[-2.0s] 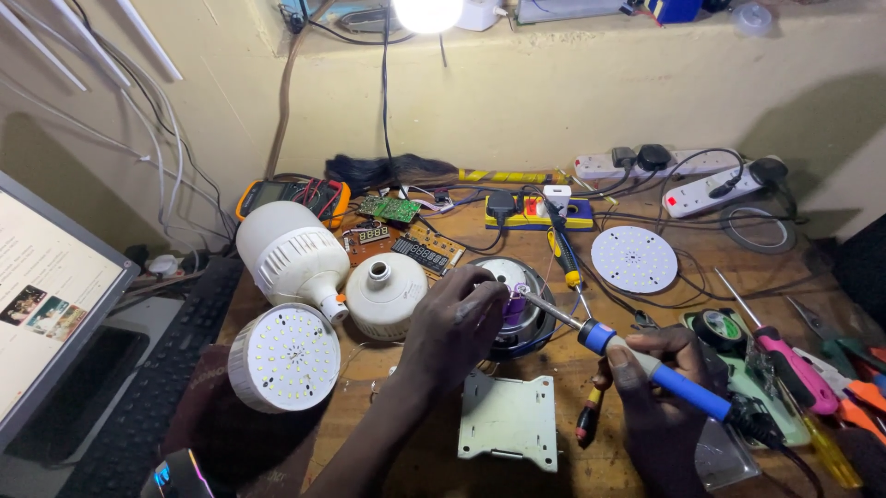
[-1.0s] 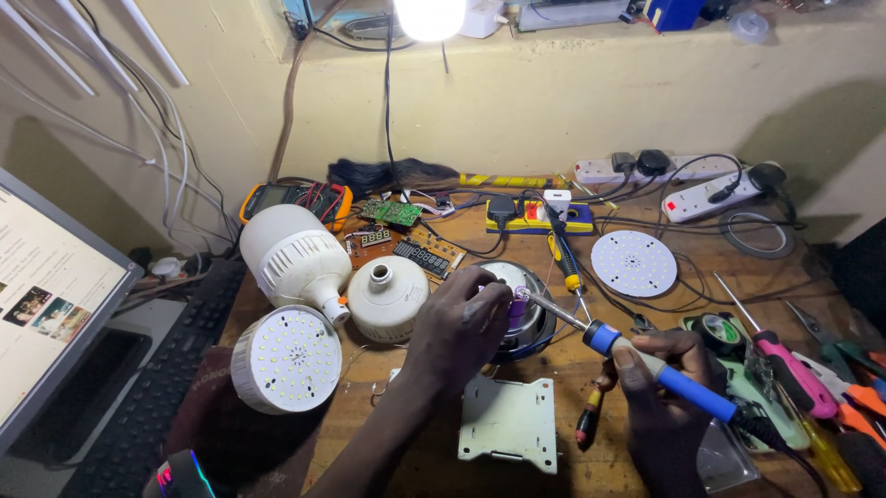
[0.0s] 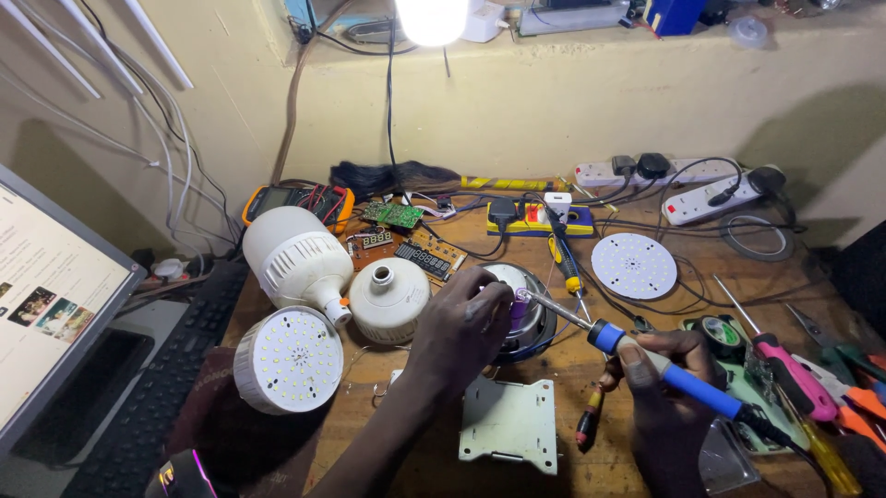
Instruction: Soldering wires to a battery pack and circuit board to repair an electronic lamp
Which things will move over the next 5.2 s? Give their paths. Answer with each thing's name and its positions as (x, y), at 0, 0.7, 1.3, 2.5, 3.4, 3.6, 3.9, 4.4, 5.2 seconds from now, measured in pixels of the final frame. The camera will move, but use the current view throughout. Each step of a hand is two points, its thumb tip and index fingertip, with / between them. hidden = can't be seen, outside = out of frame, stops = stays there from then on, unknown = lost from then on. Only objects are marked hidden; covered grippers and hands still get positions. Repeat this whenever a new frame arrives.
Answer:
blue-handled soldering iron: (644, 358) (644, 360) (647, 359) (557, 281) (569, 288) (555, 285) stops
left hand: (506, 298)/(505, 299) (506, 299)/(506, 297) (504, 299)/(503, 298) (508, 295)/(507, 279) (506, 298)/(496, 282) (504, 295)/(495, 281) (504, 295)/(496, 278) (507, 296)/(492, 275) (504, 301)/(497, 282)
right hand: (626, 346)/(646, 346) (630, 348)/(647, 348) (631, 346)/(649, 343) (519, 301)/(550, 266) (534, 308)/(566, 274) (521, 308)/(552, 273) (520, 308)/(552, 272) (525, 293)/(558, 263) (527, 295)/(557, 269)

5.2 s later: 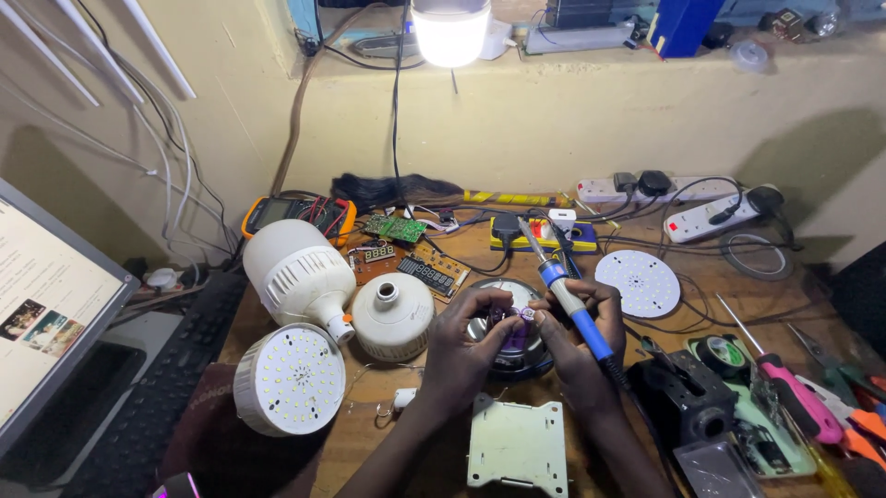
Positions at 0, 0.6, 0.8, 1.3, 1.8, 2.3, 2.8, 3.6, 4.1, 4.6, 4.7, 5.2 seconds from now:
blue-handled soldering iron: (568, 299) (566, 306) (571, 296) (591, 306) (624, 397) (634, 392) (639, 389) (640, 388) (635, 388) (637, 387) stops
left hand: (515, 321)/(509, 302) (517, 322)/(514, 307) (512, 326)/(514, 311) (516, 323)/(517, 320) (518, 323)/(518, 320) (518, 321)/(516, 320) (517, 321)/(514, 320) (518, 321)/(514, 322) (518, 321)/(513, 323) (517, 320)/(513, 317) stops
right hand: (537, 314)/(568, 289) (538, 313)/(566, 295) (536, 310)/(570, 285) (571, 316)/(590, 298) (599, 386)/(618, 383) (616, 378)/(630, 376) (626, 372)/(636, 377) (628, 373)/(637, 378) (621, 372)/(633, 377) (623, 371)/(634, 374) stops

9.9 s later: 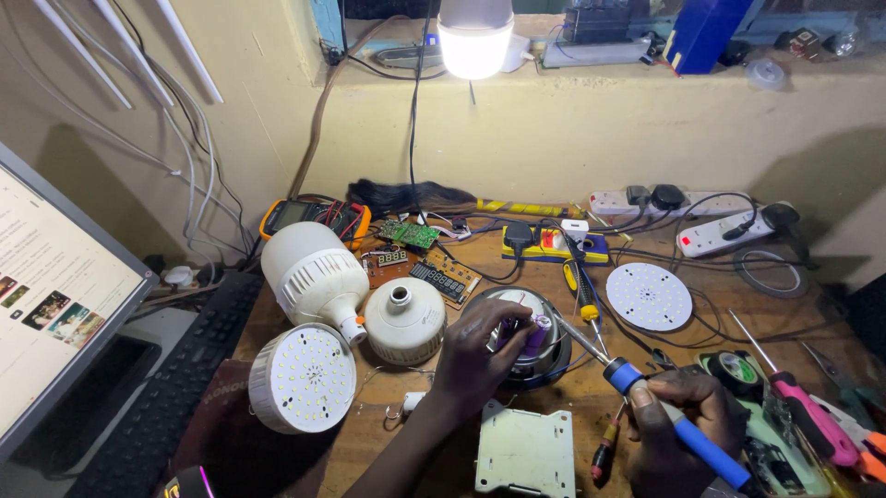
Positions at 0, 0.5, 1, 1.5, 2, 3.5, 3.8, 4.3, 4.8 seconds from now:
blue-handled soldering iron: (658, 405) (661, 396) (667, 391) (666, 390) (665, 389) (657, 383) (653, 384) (642, 383) (635, 381)
left hand: (532, 329)/(527, 317) (533, 329)/(529, 315) (535, 330)/(529, 313) (534, 328)/(527, 311) (534, 329)/(526, 308) (504, 336)/(509, 323) (517, 331)/(518, 325) stops
right hand: (640, 388)/(656, 391) (648, 378)/(659, 379) (652, 378)/(664, 376) (651, 375)/(664, 374) (651, 377)/(664, 373) (638, 369)/(649, 363) (634, 372)/(645, 366) (624, 375)/(637, 364) (619, 371)/(627, 364)

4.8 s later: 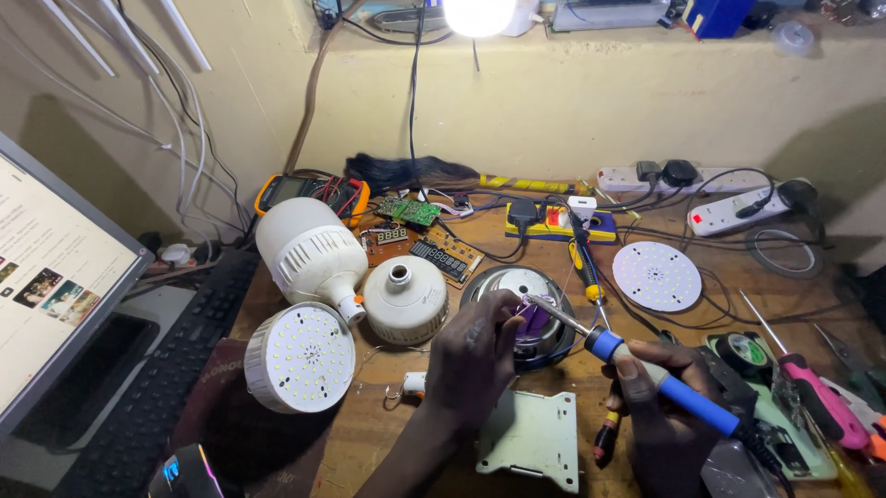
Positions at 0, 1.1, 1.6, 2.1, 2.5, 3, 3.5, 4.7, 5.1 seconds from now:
blue-handled soldering iron: (642, 371) (641, 371) (640, 371) (640, 373) (646, 373) (649, 373) (649, 372) (657, 371) (663, 371)
right hand: (625, 360)/(634, 352) (626, 361)/(635, 353) (625, 362)/(636, 353) (625, 362)/(632, 356) (631, 360)/(637, 355) (632, 356)/(638, 356) (634, 355)/(642, 354) (641, 356)/(650, 353) (646, 358)/(656, 351)

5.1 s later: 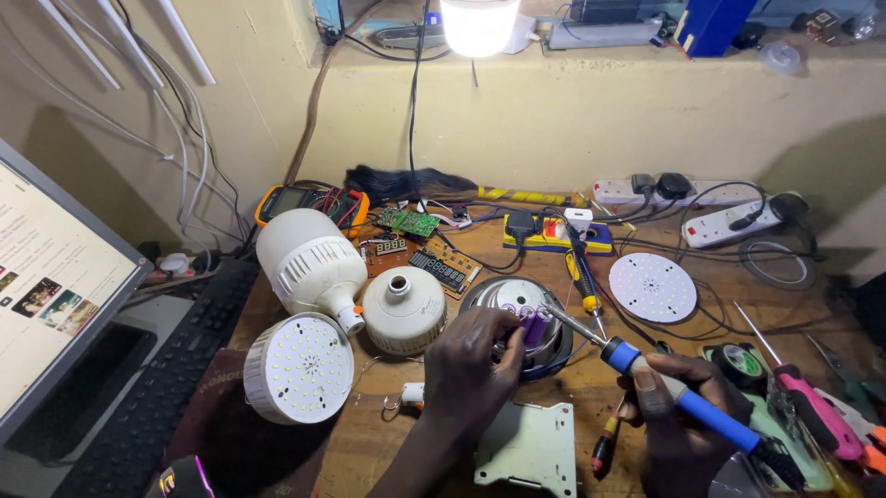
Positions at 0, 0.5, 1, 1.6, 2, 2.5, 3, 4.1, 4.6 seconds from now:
blue-handled soldering iron: (660, 382) (878, 443) outside (788, 488) outside stops
purple three-cell battery pack: (527, 326) (524, 326) (527, 331) (523, 328) (522, 331) (529, 344) (531, 348) (530, 318) (538, 311)
left hand: (517, 333)/(514, 328) (497, 343)/(501, 303) (531, 351)/(529, 311) (528, 349)/(524, 311) (524, 349)/(523, 313) (520, 353)/(530, 331) (518, 348)/(533, 333) (507, 332)/(503, 280) (517, 320)/(513, 274)
right hand: (643, 369)/(653, 362) (855, 413)/(852, 406) outside (761, 453)/(748, 461) (616, 410)/(602, 397) (548, 357)/(532, 320) (550, 357)/(537, 323) (558, 353)/(549, 313) (576, 332)/(561, 306)

